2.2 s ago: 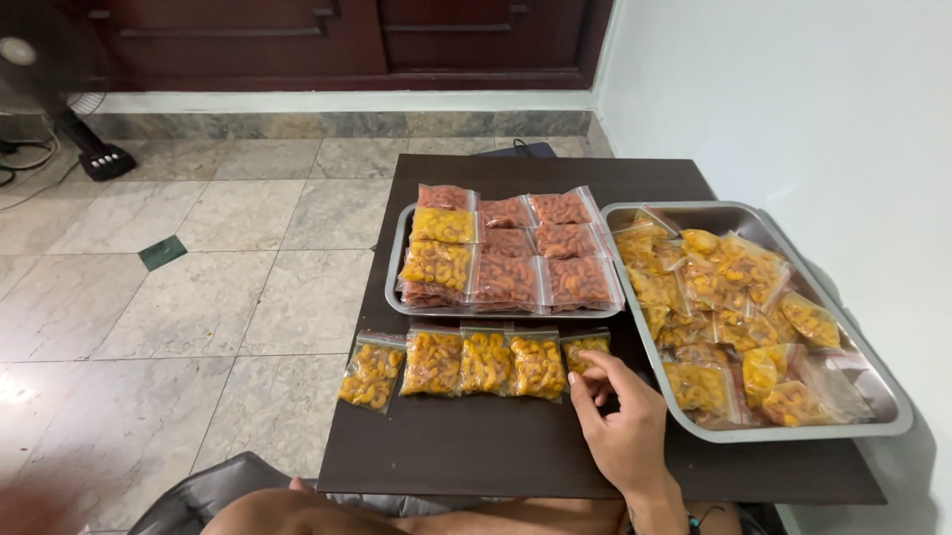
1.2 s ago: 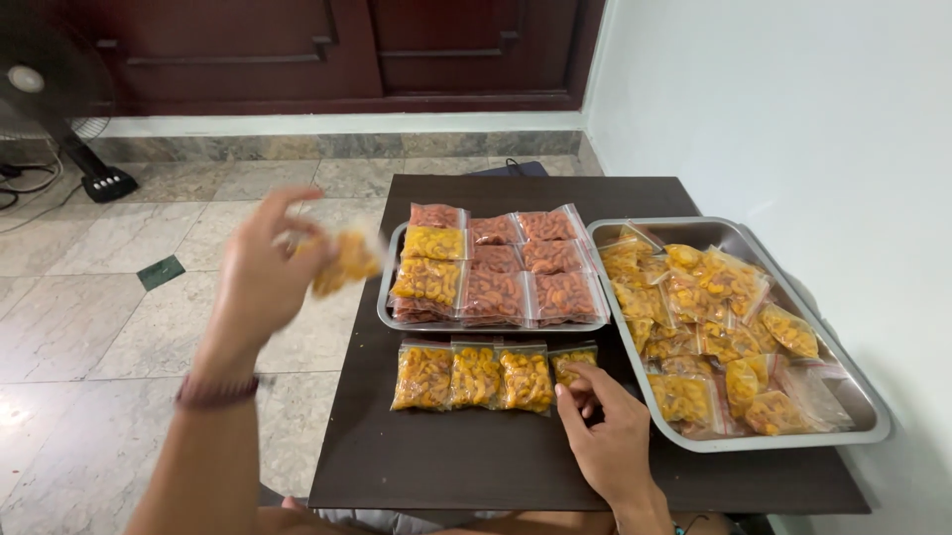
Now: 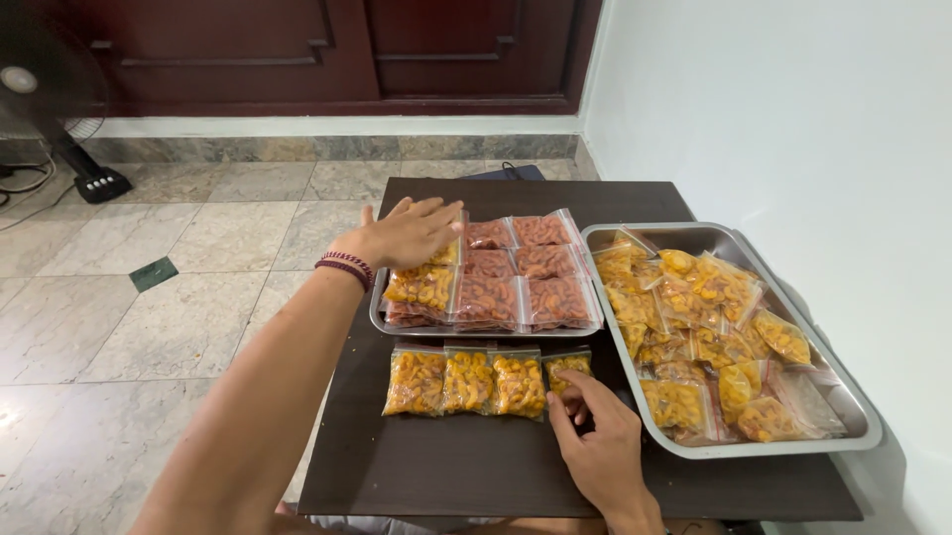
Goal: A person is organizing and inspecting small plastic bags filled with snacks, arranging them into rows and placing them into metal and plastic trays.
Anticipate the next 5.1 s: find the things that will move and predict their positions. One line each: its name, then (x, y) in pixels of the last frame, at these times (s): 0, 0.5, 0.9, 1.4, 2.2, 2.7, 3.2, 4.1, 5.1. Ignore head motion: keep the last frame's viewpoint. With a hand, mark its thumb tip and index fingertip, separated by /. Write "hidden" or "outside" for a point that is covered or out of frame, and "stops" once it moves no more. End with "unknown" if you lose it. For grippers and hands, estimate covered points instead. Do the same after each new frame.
zip bag of yellow snacks: (416, 380) (416, 380) (416, 380) (410, 380) (494, 287) stops
zip bag of yellow snacks: hidden hidden hidden hidden (405, 396) (405, 396) (412, 388) (418, 346) (496, 260)
left hand: (466, 220)/(462, 200) (460, 226)/(445, 189) (432, 373)/(394, 373) (400, 383)/(394, 352) (488, 263)/(491, 269) (521, 323)/(521, 260) (411, 350)/(396, 358) (423, 340)/(424, 340) (503, 257)/(503, 265)

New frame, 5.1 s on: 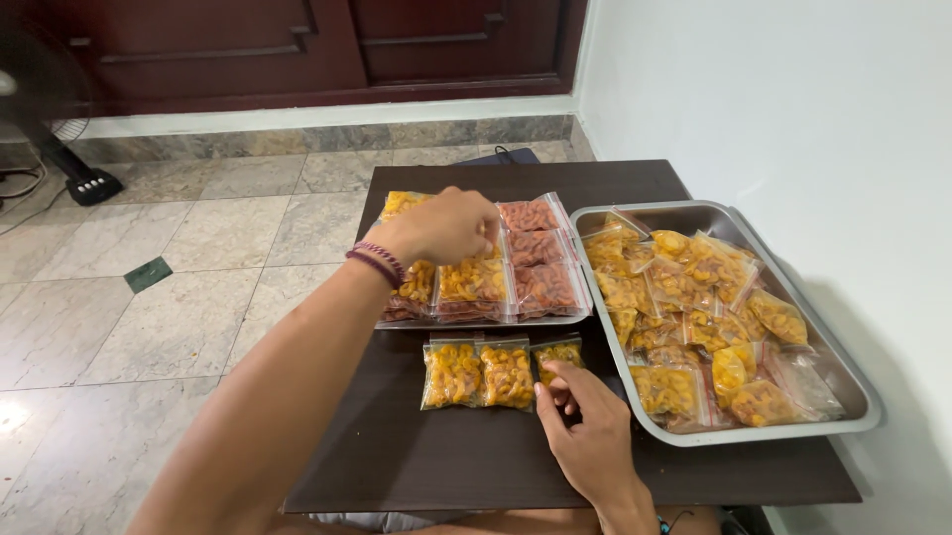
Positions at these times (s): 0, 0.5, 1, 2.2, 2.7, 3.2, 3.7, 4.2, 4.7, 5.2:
zip bag of yellow snacks: (452, 373) (452, 373) (424, 388) (429, 334) (479, 197) (477, 205) (485, 191) (559, 269) (569, 277) (569, 277)
zip bag of yellow snacks: (506, 374) (506, 374) (506, 374) (506, 374) (506, 374) (506, 374) (506, 374) (506, 374) (506, 374) (527, 382)
left hand: (484, 244)/(485, 252) (470, 379)/(445, 361) (424, 395)/(399, 390) (422, 329)/(448, 307) (465, 186)/(471, 189) (463, 187)/(464, 209) (469, 179)/(474, 188) (547, 249)/(547, 258) (572, 332)/(575, 265) (534, 373)/(507, 362)

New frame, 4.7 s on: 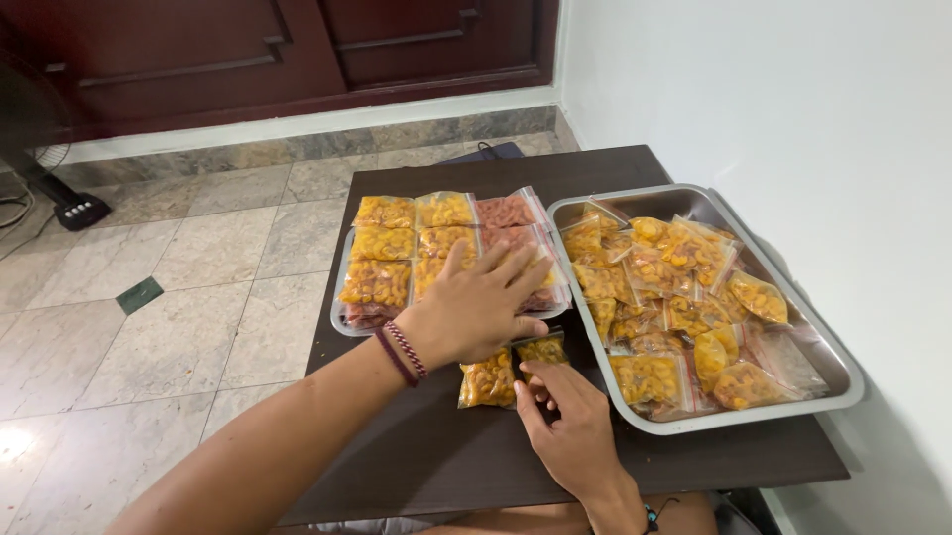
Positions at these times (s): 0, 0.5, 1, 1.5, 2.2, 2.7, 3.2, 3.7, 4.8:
zip bag of yellow snacks: (486, 379) (510, 381) (484, 385) (490, 377) (511, 214) (525, 236) (525, 234) (517, 234) (517, 234)
left hand: (549, 327)/(549, 259) (515, 371)/(488, 362) (449, 380)/(469, 366) (473, 397)/(488, 360) (500, 214)/(515, 192) (515, 232)/(519, 247) (503, 229)/(499, 256) (508, 274)/(507, 288) (542, 279)/(536, 234)

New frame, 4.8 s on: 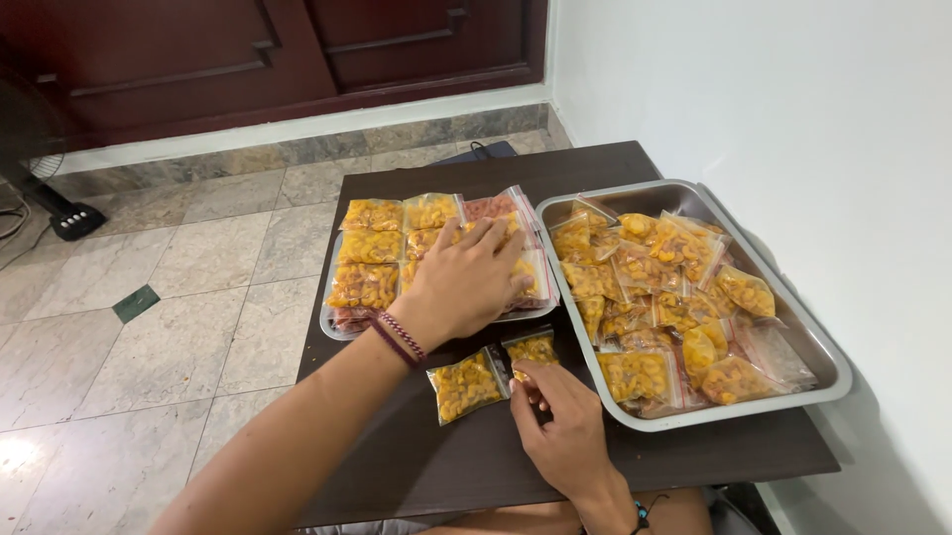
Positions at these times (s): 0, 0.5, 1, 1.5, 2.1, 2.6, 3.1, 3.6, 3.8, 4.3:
zip bag of yellow snacks: (467, 385) (467, 385) (470, 383) (469, 288) (498, 193) (504, 201) (508, 204) (494, 202) stops
zip bag of yellow snacks: (531, 351) (531, 351) (531, 351) (531, 351) (531, 351) (531, 351) (531, 351) (531, 351) (531, 351) (536, 373)
left hand: (530, 277)/(524, 232) (520, 316)/(511, 313) (450, 387)/(453, 378) (458, 277)/(485, 255) (489, 183)/(506, 181) (504, 196)/(510, 195) (519, 215)/(509, 225) (510, 227)/(511, 246) (551, 383)/(550, 377) (524, 415)/(527, 395)
right hand: (516, 381)/(509, 370) (517, 380)/(510, 369) (513, 383)/(508, 365) (514, 383)/(510, 367) (515, 387)/(512, 371) (512, 384)/(509, 372) (509, 388)/(505, 376) (471, 441)/(466, 428) (409, 528)/(415, 517) (408, 519)/(409, 513)

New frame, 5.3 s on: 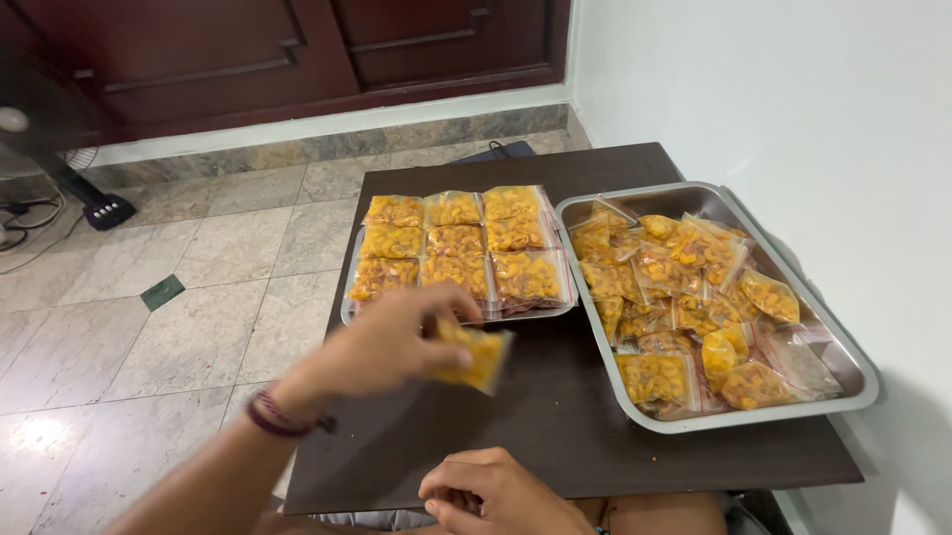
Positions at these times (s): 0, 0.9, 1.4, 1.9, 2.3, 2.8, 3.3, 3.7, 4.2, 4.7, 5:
zip bag of yellow snacks: (470, 357) (389, 270) (380, 265) stops
zip bag of yellow snacks: (710, 251) (710, 251) (710, 251) (710, 251) (700, 260) (686, 273) (672, 286) (678, 305) (663, 320) stops
left hand: (466, 353)/(475, 330) (387, 257)/(399, 252) (398, 293)/(388, 225) (369, 406)/(331, 347) (382, 415)/(355, 356) stops
right hand: (427, 504)/(425, 506) (424, 500)/(421, 496) (424, 494)/(423, 495) (494, 436)/(485, 425) (654, 307)/(641, 245) (669, 274)/(666, 248) (699, 261)/(699, 268) (698, 268)/(692, 249) (688, 277)/(679, 231) (696, 249)/(685, 231) (696, 243)/(686, 228)

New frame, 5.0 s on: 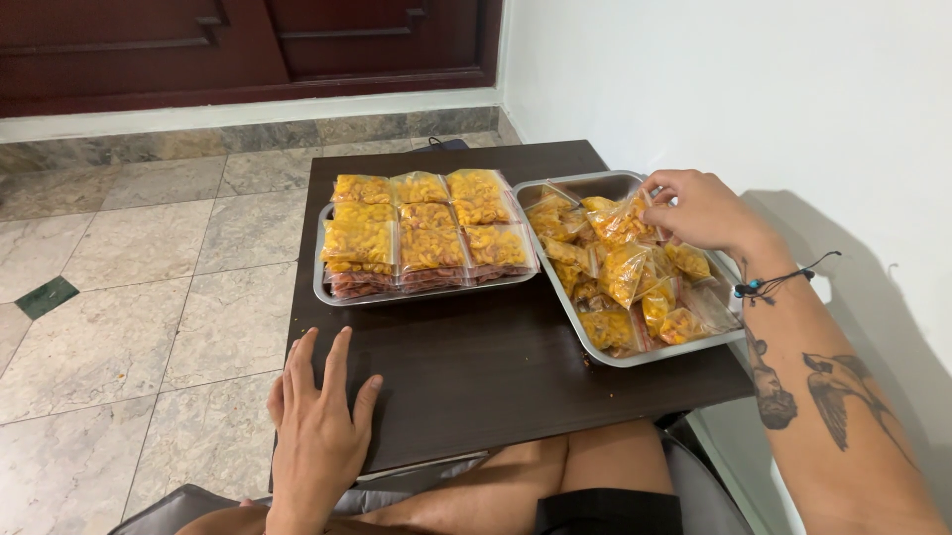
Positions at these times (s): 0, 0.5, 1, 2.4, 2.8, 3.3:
zip bag of yellow snacks: (652, 205) (650, 198) (633, 185) (439, 392) (435, 400) (434, 414)
left hand: (376, 383)/(347, 334) (376, 383)/(346, 334) (372, 381)/(344, 333) (429, 401)/(404, 349) (412, 386)/(408, 351) (426, 393)/(415, 358)
right hand: (645, 213)/(634, 203) (657, 213)/(645, 193) (648, 180)/(635, 184) (435, 402)/(432, 388) stops

